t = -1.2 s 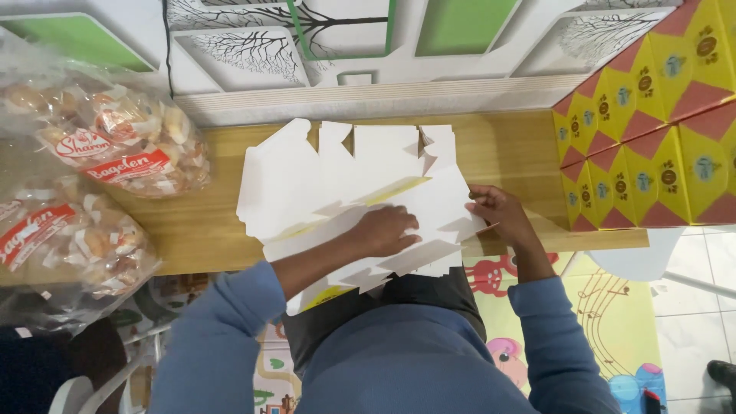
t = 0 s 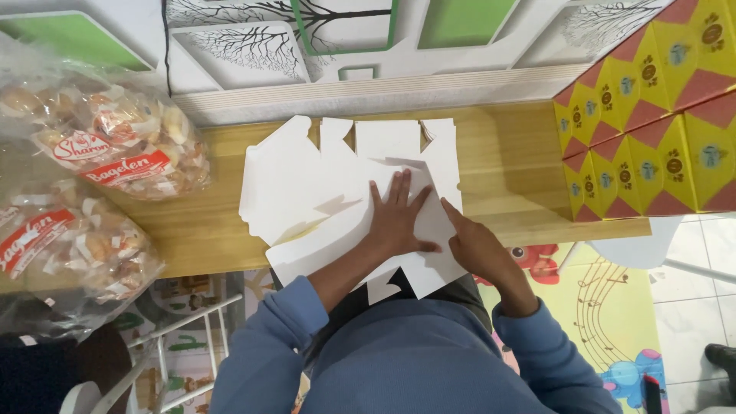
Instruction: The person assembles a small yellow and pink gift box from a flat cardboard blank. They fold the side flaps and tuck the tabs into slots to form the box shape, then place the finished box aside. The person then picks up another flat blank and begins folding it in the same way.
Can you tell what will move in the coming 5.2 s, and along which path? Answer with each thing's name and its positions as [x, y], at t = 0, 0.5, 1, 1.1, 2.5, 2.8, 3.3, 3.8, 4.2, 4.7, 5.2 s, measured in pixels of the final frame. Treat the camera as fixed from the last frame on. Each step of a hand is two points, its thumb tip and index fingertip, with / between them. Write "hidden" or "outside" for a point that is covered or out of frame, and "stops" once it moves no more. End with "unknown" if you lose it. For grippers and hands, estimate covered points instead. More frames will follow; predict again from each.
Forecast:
flat cardboard box blank, white inside and yellow-pink outside: [374, 236] [371, 236] [375, 236] [375, 237] [379, 237] [379, 237] [379, 237] [380, 238] [381, 223] [378, 200] [415, 191]
left hand: [443, 250]/[430, 188] [419, 225]/[411, 178] [425, 166]/[409, 163] [427, 165]/[411, 164] [402, 180]/[390, 158] [404, 180]/[392, 158] [402, 180]/[391, 159] [426, 175]/[409, 144] [420, 293]/[444, 275] [394, 296]/[384, 237] [359, 205]/[369, 184]
right hand: [456, 239]/[443, 200] [436, 250]/[427, 212] [452, 260]/[449, 212] [458, 264]/[448, 218] [429, 185]/[445, 171] [425, 173]/[439, 158] [451, 212]/[461, 194] [452, 222]/[466, 193] [463, 207]/[466, 197] [486, 214]/[478, 199] [409, 311]/[395, 322]

